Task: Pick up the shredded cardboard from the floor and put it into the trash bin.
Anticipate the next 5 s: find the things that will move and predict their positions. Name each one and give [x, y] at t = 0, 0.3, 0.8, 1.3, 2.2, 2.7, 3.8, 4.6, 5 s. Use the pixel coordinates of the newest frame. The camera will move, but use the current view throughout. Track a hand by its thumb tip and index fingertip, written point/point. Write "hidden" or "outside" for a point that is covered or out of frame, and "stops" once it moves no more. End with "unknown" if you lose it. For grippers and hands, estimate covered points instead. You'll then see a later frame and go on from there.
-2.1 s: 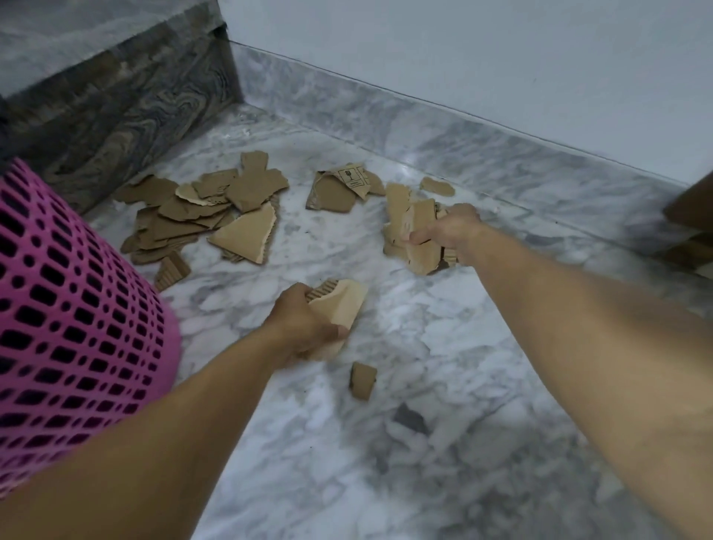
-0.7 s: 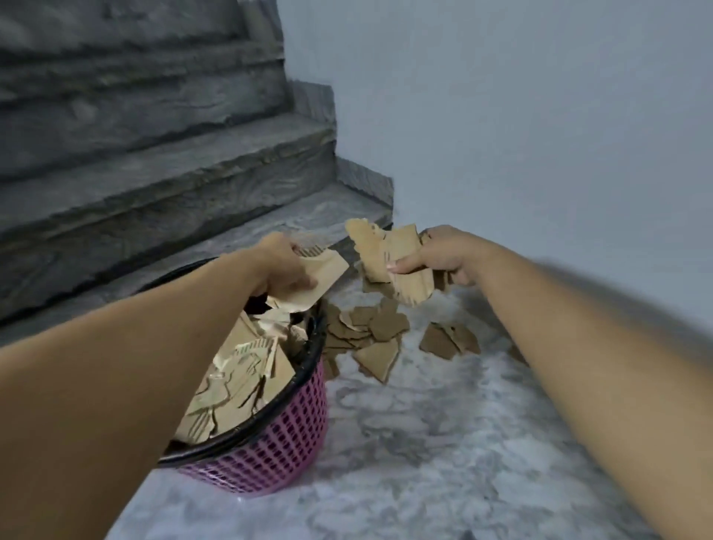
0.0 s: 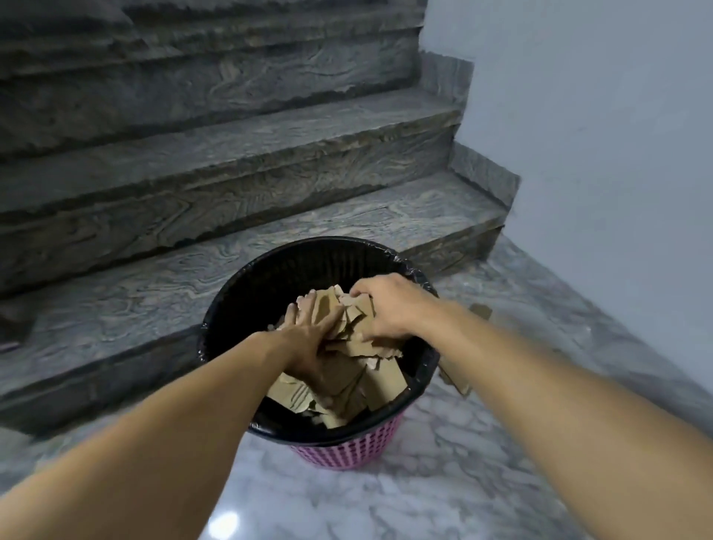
stack of brown cardboard scraps: [453, 324] [453, 324] [453, 324] [453, 324] [453, 324] [453, 324] [440, 318] [427, 326] [436, 337]
cardboard scraps with printed fragile symbol: [544, 367] [544, 367] [544, 367] [544, 367] [544, 367] [538, 366] [490, 356] [463, 323] [495, 317]
small cardboard strip: [634, 409] [634, 409] [634, 409] [634, 408] [635, 405] hidden hidden [494, 360] [494, 360]
left hand: [330, 403]/[343, 301] [324, 389]/[336, 318] [333, 397]/[335, 311] [392, 279]/[386, 277] [508, 399]/[471, 362] [465, 364]/[406, 352] [451, 326]/[409, 328] [434, 334]/[410, 333] [433, 338]/[415, 339]
right hand: [359, 336]/[353, 287] [381, 379]/[355, 322] [395, 364]/[364, 313] [488, 283]/[482, 277] [645, 412]/[657, 416] [533, 351]/[565, 349] [484, 352]/[505, 341] [459, 314]/[462, 304] [496, 313]/[499, 304]

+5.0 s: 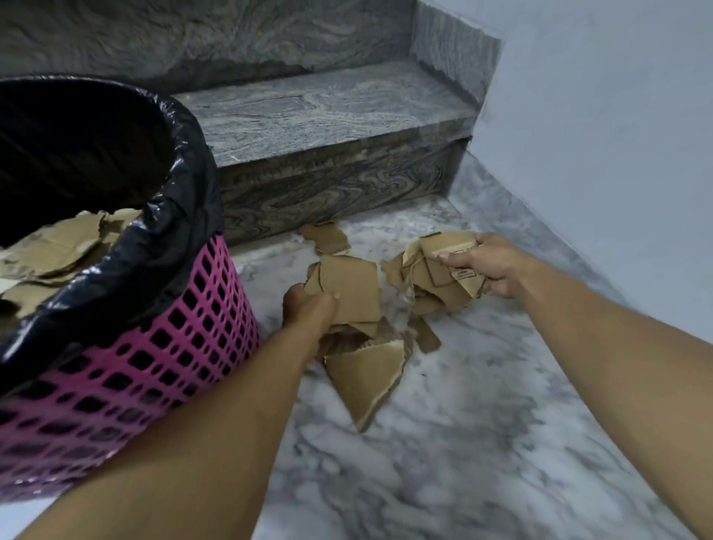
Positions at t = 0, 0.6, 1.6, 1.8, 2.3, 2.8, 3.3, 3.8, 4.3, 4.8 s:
stack of brown cardboard scraps: [345, 292] [371, 224] outside outside outside hidden hidden hidden hidden hidden
cardboard scraps with printed fragile symbol: [440, 271] [467, 185] [53, 255] stops
large triangular cardboard piece: [364, 379] [364, 379] [364, 379] [364, 379] [364, 379] [383, 376] [374, 355] [364, 353] [352, 282] [360, 292]
small cardboard strip: [424, 334] [424, 334] [424, 334] [424, 334] [424, 334] [418, 327] [412, 324] [405, 308] [364, 233] [324, 252]
irregular cardboard scrap: [325, 236] [325, 236] [325, 236] [325, 236] [325, 236] [325, 236] [325, 236] [325, 236] [325, 236] [310, 234]
narrow tapered cardboard scrap: hidden [350, 283] [350, 283] [350, 283] [350, 283] [350, 283] [350, 283] [350, 283] [344, 273] [339, 263]
left hand: [332, 292]/[311, 293] [354, 227]/[347, 226] outside outside [387, 346]/[351, 320] [382, 407]/[370, 329] [368, 372]/[358, 331] [368, 374]/[348, 336] [357, 276]/[331, 269] [363, 277]/[333, 271]
right hand: [433, 261]/[445, 250] [478, 174]/[485, 170] outside [172, 72]/[231, 84] [429, 282]/[439, 280] [427, 339]/[406, 310] [415, 331]/[410, 321] [409, 317]/[406, 314] [365, 225]/[361, 224] [315, 245]/[331, 227]

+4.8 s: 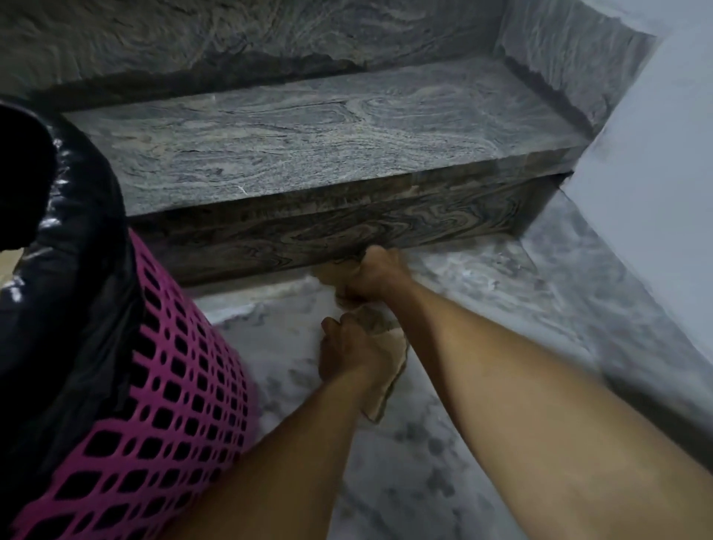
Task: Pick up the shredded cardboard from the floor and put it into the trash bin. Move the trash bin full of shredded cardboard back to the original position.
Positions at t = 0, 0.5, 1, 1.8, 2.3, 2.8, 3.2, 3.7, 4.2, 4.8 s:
pink mesh trash bin with black liner: [106, 356] [106, 356] [106, 356] [106, 356] [106, 356] [106, 356] [106, 356] [16, 442] hidden hidden
large triangular cardboard piece: [387, 362] [387, 352] [381, 309] outside hidden hidden hidden [255, 531] stops
small cardboard strip: [351, 296] [435, 302] [483, 291] outside hidden hidden hidden hidden hidden hidden
irregular cardboard scrap: [336, 274] [436, 271] [466, 253] outside hidden hidden hidden hidden hidden hidden
narrow tapered cardboard scrap: [365, 318] [379, 318] [393, 252] outside hidden hidden hidden hidden hidden hidden
left hand: [393, 344]/[357, 325] [382, 332]/[359, 327] [394, 298]/[369, 280] outside outside outside outside outside unknown
right hand: [340, 290]/[364, 264] [422, 278]/[442, 268] [472, 276]/[473, 265] outside outside [72, 436]/[39, 326] outside outside/[131, 313] unknown

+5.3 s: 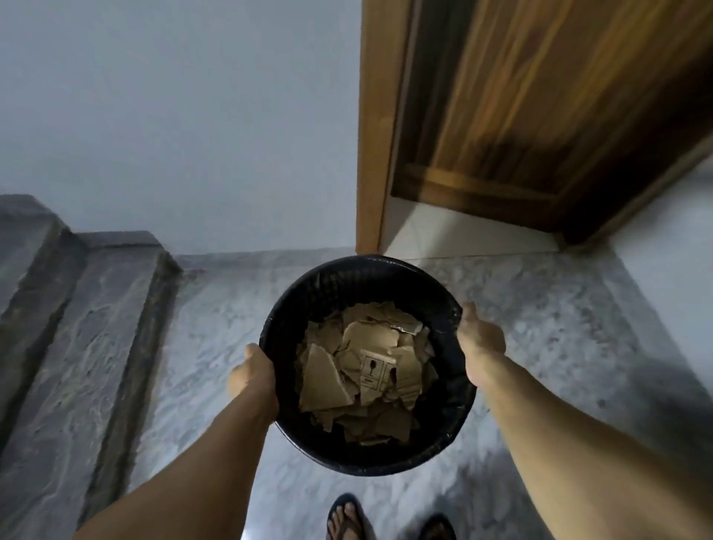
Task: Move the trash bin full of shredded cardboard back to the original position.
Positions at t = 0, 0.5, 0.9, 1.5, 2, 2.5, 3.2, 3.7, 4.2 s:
pink mesh trash bin with black liner: [368, 365] [544, 517] outside outside hidden hidden hidden hidden hidden
left hand: [248, 346]/[268, 364] [447, 414]/[425, 447] outside unknown
right hand: [468, 302]/[464, 336] outside outside unknown

